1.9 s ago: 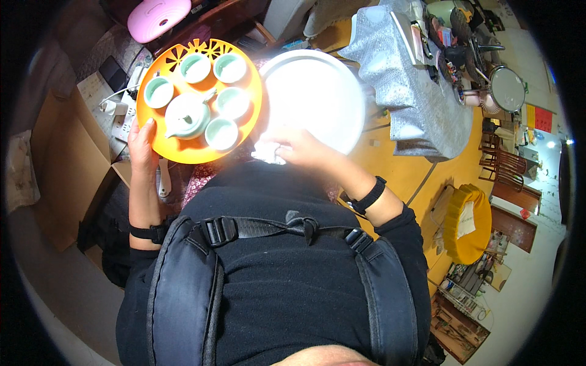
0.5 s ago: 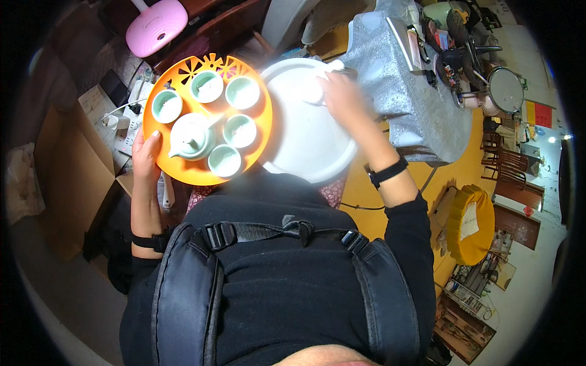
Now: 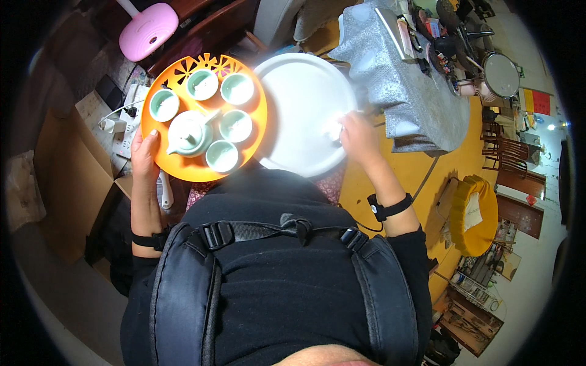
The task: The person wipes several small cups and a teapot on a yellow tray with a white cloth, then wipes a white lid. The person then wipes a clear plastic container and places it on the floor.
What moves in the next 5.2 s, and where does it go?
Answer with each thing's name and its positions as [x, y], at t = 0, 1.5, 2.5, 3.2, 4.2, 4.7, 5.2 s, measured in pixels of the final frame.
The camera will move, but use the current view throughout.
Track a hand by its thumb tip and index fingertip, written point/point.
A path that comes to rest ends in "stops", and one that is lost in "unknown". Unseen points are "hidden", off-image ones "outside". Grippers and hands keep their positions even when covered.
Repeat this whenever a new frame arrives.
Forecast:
crumpled white cloth: [334, 131] [326, 112] [322, 118] [312, 102] [348, 111] [384, 149] [365, 133]
right hand: [345, 129]/[339, 120] [321, 100]/[320, 85] [318, 103]/[317, 85] [306, 87]/[312, 74] [354, 100]/[350, 97] [388, 141]/[391, 138] [374, 120]/[375, 116]

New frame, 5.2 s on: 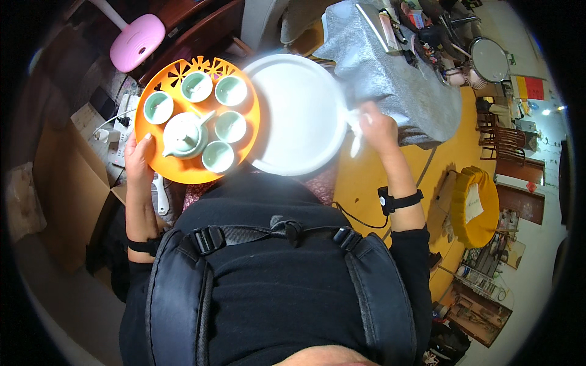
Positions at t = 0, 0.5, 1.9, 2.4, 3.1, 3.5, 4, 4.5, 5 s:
orange tray with teapot and cups: [198, 120] [230, 117] [260, 120] [276, 118] [288, 118] stops
crumpled white cloth: [355, 128] [334, 128] [363, 146] [355, 134] [352, 137] [340, 139] [344, 107] [346, 100] [349, 117]
left hand: [148, 135]/[149, 119] [180, 122]/[182, 106] [212, 112]/[216, 98] [236, 99]/[237, 90] [237, 88]/[233, 82] [236, 97]/[235, 98] [235, 103]/[232, 95] stops
right hand: [362, 115]/[363, 110] [341, 116]/[337, 106] [371, 134]/[375, 130] [362, 121]/[364, 116] [355, 133]/[353, 129] [338, 123]/[337, 126] [343, 107]/[341, 97] [340, 100]/[345, 102] [342, 96]/[338, 100]

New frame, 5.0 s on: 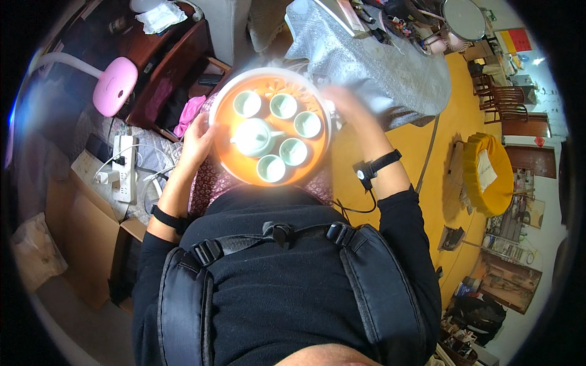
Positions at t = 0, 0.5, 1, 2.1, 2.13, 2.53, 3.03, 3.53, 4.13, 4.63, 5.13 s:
crumpled white cloth: [332, 112] [334, 112] [309, 79] [315, 71] [307, 66] [241, 76] [254, 70] [249, 75] [249, 76] [325, 96] [316, 108]
right hand: [321, 92]/[318, 97] [320, 92]/[320, 97] [309, 79]/[309, 82] [325, 77]/[318, 67] [317, 73]/[310, 64] [245, 74]/[243, 72] [260, 67]/[254, 70] [254, 72]/[250, 76] [250, 74]/[249, 78] [320, 89]/[317, 88] [312, 110]/[307, 109]

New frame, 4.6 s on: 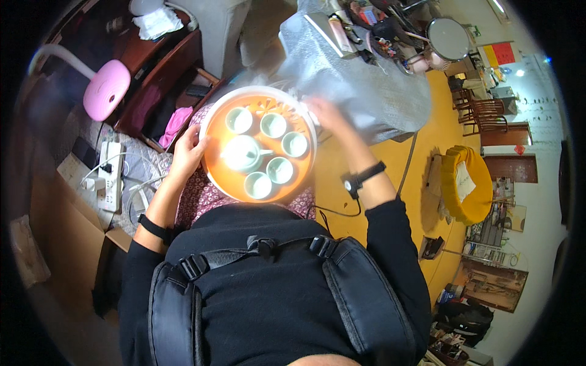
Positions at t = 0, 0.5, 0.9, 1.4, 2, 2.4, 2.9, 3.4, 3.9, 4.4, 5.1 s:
orange tray with teapot and cups: [258, 147] [250, 148] [249, 137] [314, 110] [411, 116] [411, 108] [410, 106] [409, 103] [419, 102] stops
round white tray: [258, 144] [250, 145] [249, 133] [315, 111] [410, 119] [410, 110] [409, 108] [409, 107] [418, 106] stops
crumpled white cloth: [310, 113] [301, 125] [309, 126] [363, 167] [410, 159] [407, 150] [406, 147] [396, 144] [381, 82] [280, 154] [268, 114]
left hand: [208, 137]/[205, 128] [199, 135]/[197, 128] [190, 109]/[192, 106] [220, 108]/[228, 107] [220, 134]/[223, 127] [220, 134]/[223, 127] [221, 135]/[224, 128] [221, 135]/[225, 127] [222, 136]/[226, 128] [232, 136]/[236, 129] [258, 111]/[265, 101]
right hand: [305, 106]/[302, 105] [297, 126]/[292, 125] [304, 122]/[296, 125] [374, 139]/[364, 137] [421, 151]/[417, 149] [417, 141]/[413, 139] [419, 143]/[413, 137] [410, 137]/[402, 133] [395, 92]/[394, 89] [308, 141]/[296, 134] [325, 45]/[338, 24]

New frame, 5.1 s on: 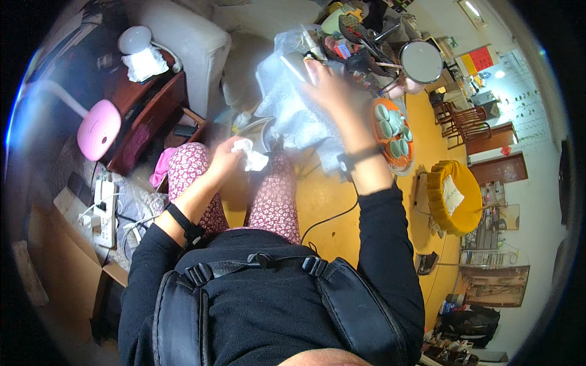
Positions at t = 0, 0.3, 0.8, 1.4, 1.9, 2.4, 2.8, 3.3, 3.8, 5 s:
crumpled white cloth: [250, 156] [247, 162] [250, 162] [250, 163] [252, 165] stops
flat white box with pink tube on top: [300, 69] [298, 71] [310, 91] [344, 118] [343, 122] [339, 117] stops
small metallic clip: [330, 78] [330, 78] [330, 78] [330, 78] [330, 78] [330, 78] [330, 78] [324, 74] [350, 76] hidden
right hand: [300, 85]/[313, 62] [298, 83]/[306, 61] [314, 101]/[313, 82] [347, 129]/[348, 110] [356, 120]/[355, 103] [338, 92]/[344, 86] [340, 91]/[342, 85] [321, 74]/[317, 66] [348, 78]/[348, 75] [362, 83]/[364, 87]

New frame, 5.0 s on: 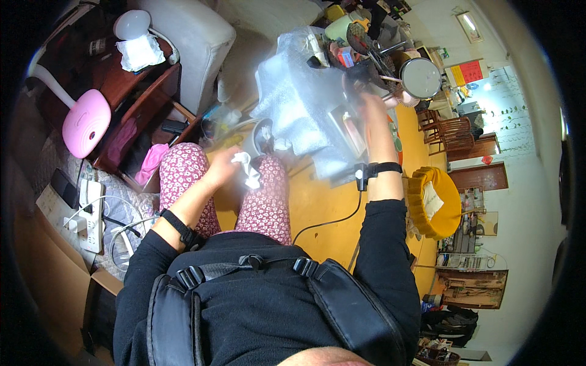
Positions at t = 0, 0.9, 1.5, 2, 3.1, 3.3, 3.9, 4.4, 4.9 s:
right hand: [361, 92]/[362, 96] [347, 99]/[350, 99] [362, 88]/[361, 81] [305, 69]/[307, 60] [355, 110]/[356, 110] [351, 115]/[355, 116] [354, 113]/[353, 114] [350, 111]/[354, 116] [356, 109]/[359, 108]

